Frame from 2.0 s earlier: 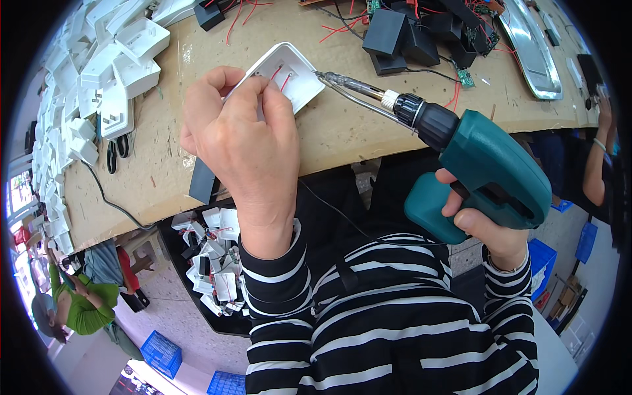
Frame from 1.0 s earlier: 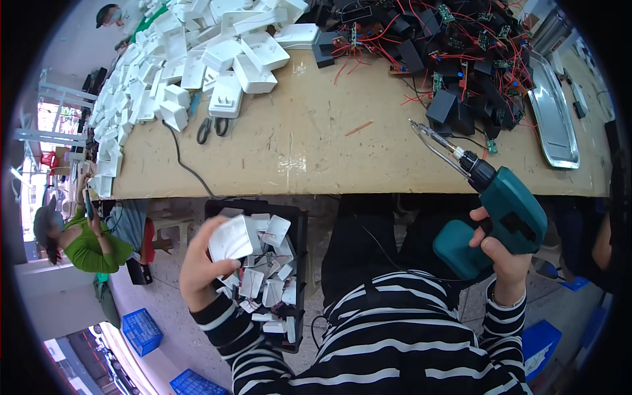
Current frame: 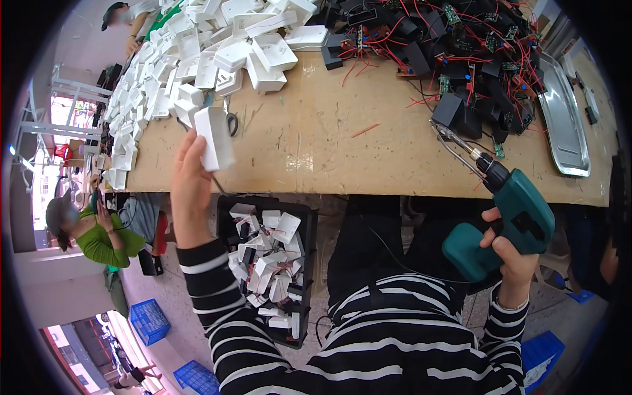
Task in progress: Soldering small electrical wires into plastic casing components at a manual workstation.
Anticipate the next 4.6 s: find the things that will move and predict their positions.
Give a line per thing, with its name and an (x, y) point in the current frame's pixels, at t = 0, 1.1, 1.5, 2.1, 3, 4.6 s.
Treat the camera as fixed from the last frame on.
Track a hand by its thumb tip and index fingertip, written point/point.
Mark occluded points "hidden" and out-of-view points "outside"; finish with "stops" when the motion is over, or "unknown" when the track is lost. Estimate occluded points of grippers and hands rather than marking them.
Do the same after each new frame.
teal soldering gun: (515, 210) (541, 232) (550, 232) (542, 214) (530, 212) (506, 213)
white plastic casing: (214, 138) (396, 146) stops
black module with circuit board and red wires: (416, 59) (416, 59) (400, 62) (262, 144) (305, 146) (409, 242)
left hand: (201, 140)/(204, 123) (393, 120)/(394, 90) (399, 58)/(404, 43) (269, 129)/(270, 122) (332, 138)/(333, 129) (402, 249)/(401, 246)
right hand: (497, 240)/(505, 194) (518, 257)/(532, 209) (530, 251)/(537, 213) (522, 243)/(526, 200) (509, 243)/(512, 196) (444, 246)/(473, 193)

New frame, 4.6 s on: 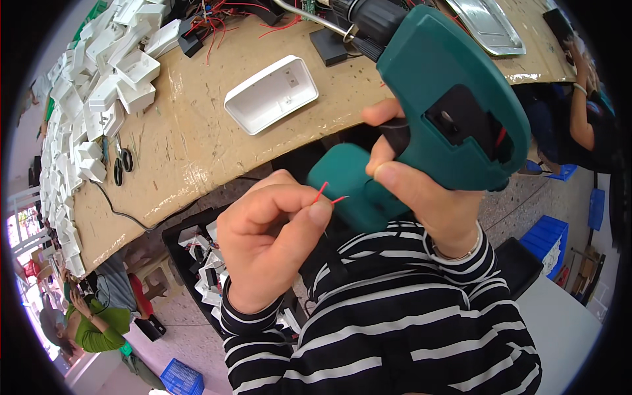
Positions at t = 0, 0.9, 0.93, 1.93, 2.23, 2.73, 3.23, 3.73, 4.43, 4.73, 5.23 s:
teal soldering gun: (439, 104) (426, 129) (424, 124) (470, 162) (455, 187) (411, 76) (287, 104) (359, 82) (470, 192) (465, 202) (430, 211)
black module with circuit board and red wires: (324, 196) (362, 203) (362, 202) (184, 166) (192, 154) (177, 153) (164, 169) (164, 172) (185, 163) (184, 163) (190, 163)
left hand: (321, 207)/(319, 204) (356, 212)/(356, 212) (356, 211)/(356, 211) (275, 119)/(270, 108) (280, 110)/(274, 102) (252, 144)/(254, 135) (249, 168)/(247, 157) (254, 168)/(247, 157) (273, 132)/(272, 116) (267, 140)/(266, 127) (272, 109)/(268, 100)
right hand: (375, 181)/(380, 98) (382, 186)/(375, 156) (381, 187)/(376, 142) (425, 202)/(425, 140) (417, 212)/(418, 196) (328, 168)/(323, 86) (261, 165)/(251, 123) (294, 158)/(286, 100) (422, 234)/(432, 179) (419, 243)/(421, 194) (395, 236)/(399, 209)

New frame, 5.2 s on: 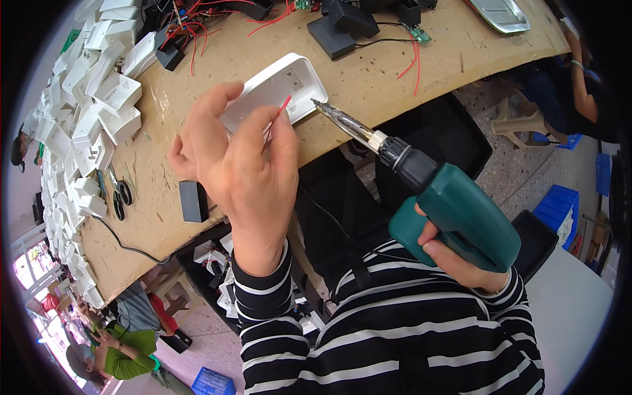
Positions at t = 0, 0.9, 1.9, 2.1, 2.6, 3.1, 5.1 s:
teal soldering gun: (459, 212) (459, 207) (455, 213) (452, 209) (445, 198) (431, 181) (426, 183)
white plastic casing: (274, 97) (278, 95) (282, 90) stops
left hand: (278, 118)/(271, 110) (287, 136)/(281, 127) (281, 100)/(277, 93) (282, 99)/(278, 93) (282, 100)/(279, 96) (285, 101)/(279, 96) (280, 97)/(277, 90)
right hand: (425, 241)/(428, 212) (422, 241)/(428, 202) (418, 243)/(423, 209) (416, 241)/(424, 204) (406, 234)/(415, 192) (396, 226)/(403, 183) (390, 227)/(402, 180)

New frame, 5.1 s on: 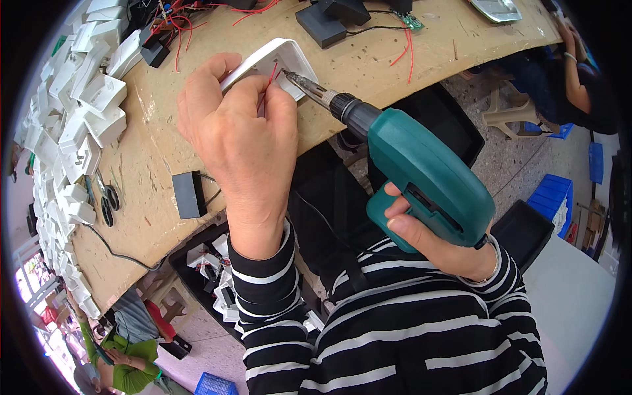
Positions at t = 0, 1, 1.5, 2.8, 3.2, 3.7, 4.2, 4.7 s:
teal soldering gun: (425, 173) (471, 194) (464, 194) (427, 165) (423, 161) (419, 163) (421, 164) (426, 168)
left hand: (269, 88)/(265, 82) (266, 107)/(270, 85) (266, 96)/(266, 88) (259, 82)/(264, 74) stops
right hand: (389, 221)/(400, 171) (418, 241)/(425, 218) (415, 235)/(422, 213) (394, 215)/(402, 160) stops

